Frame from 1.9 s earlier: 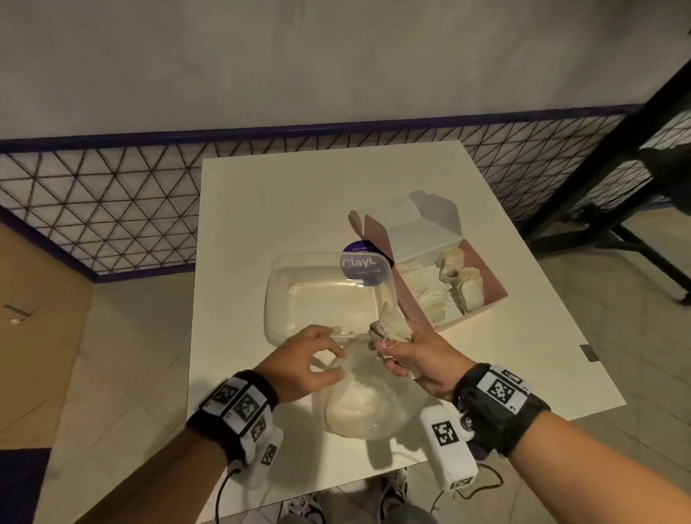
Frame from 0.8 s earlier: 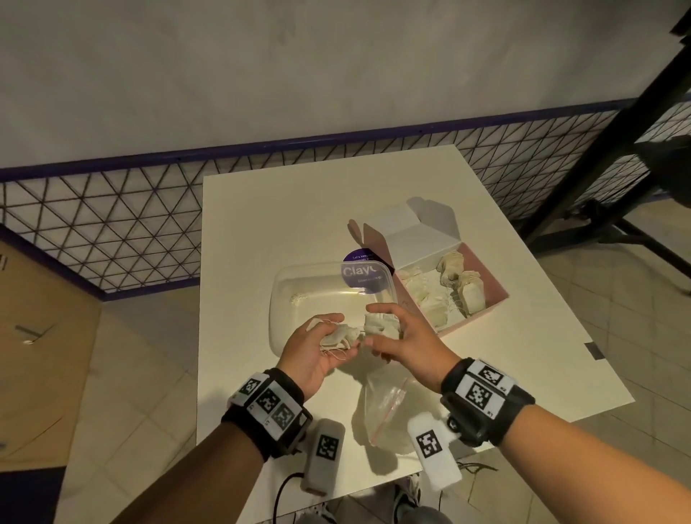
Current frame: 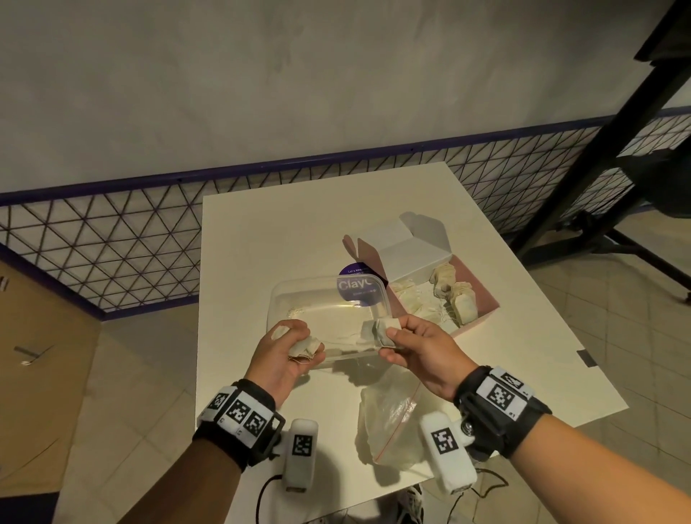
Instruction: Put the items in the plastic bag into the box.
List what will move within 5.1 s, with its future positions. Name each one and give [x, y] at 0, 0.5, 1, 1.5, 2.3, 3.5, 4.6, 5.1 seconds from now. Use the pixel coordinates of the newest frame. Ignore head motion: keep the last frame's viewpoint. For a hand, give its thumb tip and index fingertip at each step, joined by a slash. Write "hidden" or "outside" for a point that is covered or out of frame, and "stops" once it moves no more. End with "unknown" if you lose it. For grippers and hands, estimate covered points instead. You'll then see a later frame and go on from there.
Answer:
white tea bag: [381, 332] [426, 301] [355, 333] [358, 332] [362, 334] [471, 300] stops
white tea bag: [301, 345] [265, 346] [321, 365] [313, 354] [339, 337] [318, 347] [362, 326] [362, 347]
left hand: [310, 331]/[306, 329] [273, 330]/[273, 321] [340, 330]/[352, 337] [335, 339]/[337, 334] [374, 338]/[370, 335] [336, 352]/[337, 353] [337, 341]/[346, 325] [337, 329]/[346, 339]
right hand: [386, 330]/[387, 328] [425, 298]/[423, 296] [365, 331]/[364, 327] [367, 334]/[373, 332] [365, 340]/[378, 329] [481, 303]/[473, 310] [354, 342]/[356, 317] [356, 363]/[347, 319]

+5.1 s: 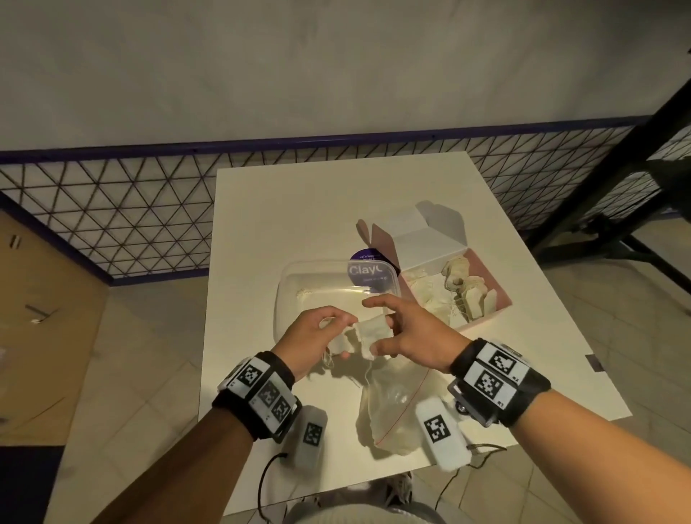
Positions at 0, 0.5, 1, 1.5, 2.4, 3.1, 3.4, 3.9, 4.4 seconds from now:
white tea bag: [373, 334] [364, 330] [461, 294] [437, 314] hidden hidden hidden hidden hidden
white tea bag: [337, 344] [333, 338] [329, 331] [312, 328] [335, 322] [477, 295] [480, 299] [482, 298] [476, 295]
white tea bag: hidden hidden hidden hidden hidden [307, 338] [306, 332] [307, 327] [340, 324]
left hand: [349, 314]/[357, 324] [354, 326]/[347, 327] [340, 328]/[338, 328] [324, 329]/[325, 327] [333, 326]/[344, 306] [314, 321]/[317, 311] [308, 326]/[311, 311] [316, 316]/[314, 311] [340, 315]/[355, 316]
right hand: [366, 349]/[360, 304] [376, 332]/[375, 310] [461, 293]/[455, 292] [444, 323]/[431, 326] [345, 327]/[348, 326] [485, 295]/[480, 292] [495, 302]/[483, 310] [490, 302]/[482, 305] [340, 320]/[338, 317]

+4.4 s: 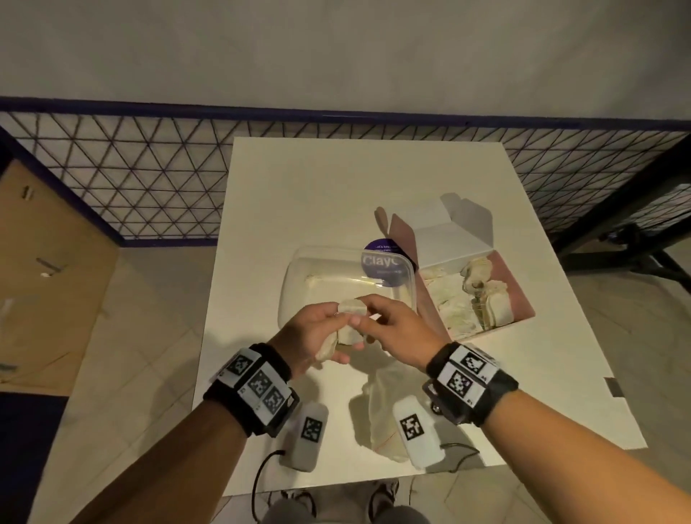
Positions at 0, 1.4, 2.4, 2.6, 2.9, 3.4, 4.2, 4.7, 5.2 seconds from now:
white tea bag: [350, 321] [366, 303] [502, 304] [500, 303] [502, 302] [502, 304] hidden hidden hidden
white tea bag: hidden hidden hidden hidden hidden [386, 298] [508, 261] [489, 270] [489, 269]
left hand: [350, 312]/[366, 313] [370, 301]/[365, 296] [350, 325]/[351, 320] [351, 328]/[345, 332] [346, 311]/[346, 318] [390, 286]/[391, 293] [397, 322]/[398, 320] [381, 332]/[383, 331] [374, 334]/[374, 335]
right hand: [350, 318]/[348, 314] [381, 294]/[371, 300] [510, 302]/[501, 300] [509, 307]/[496, 307] [518, 307]/[502, 314] [517, 299]/[507, 274] [514, 265]/[511, 263] [495, 280]/[484, 278] [467, 337]/[441, 311]

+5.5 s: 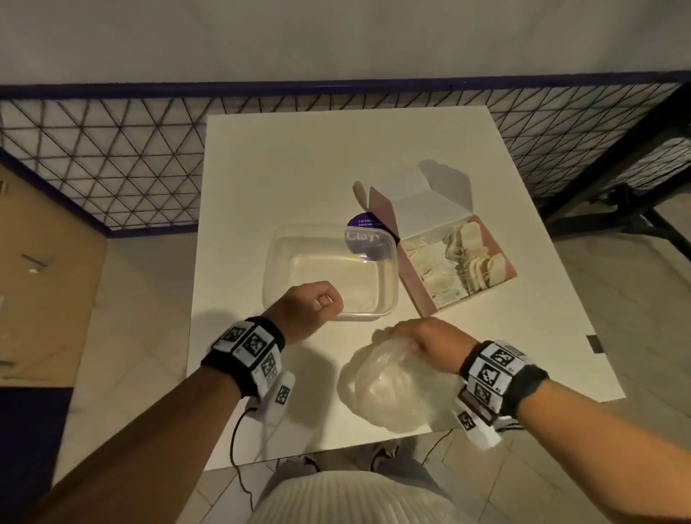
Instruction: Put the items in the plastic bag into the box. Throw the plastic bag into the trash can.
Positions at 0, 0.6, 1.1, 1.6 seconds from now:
clear plastic zip bag: [395, 384] [328, 269] [336, 254] [420, 246]
left hand: [340, 304]/[342, 308] [278, 248]/[282, 223] [338, 228]/[347, 221] [464, 233]/[423, 186]
right hand: [402, 346]/[383, 337] [375, 282]/[370, 251] [364, 277]/[396, 186] [416, 254]/[440, 237]

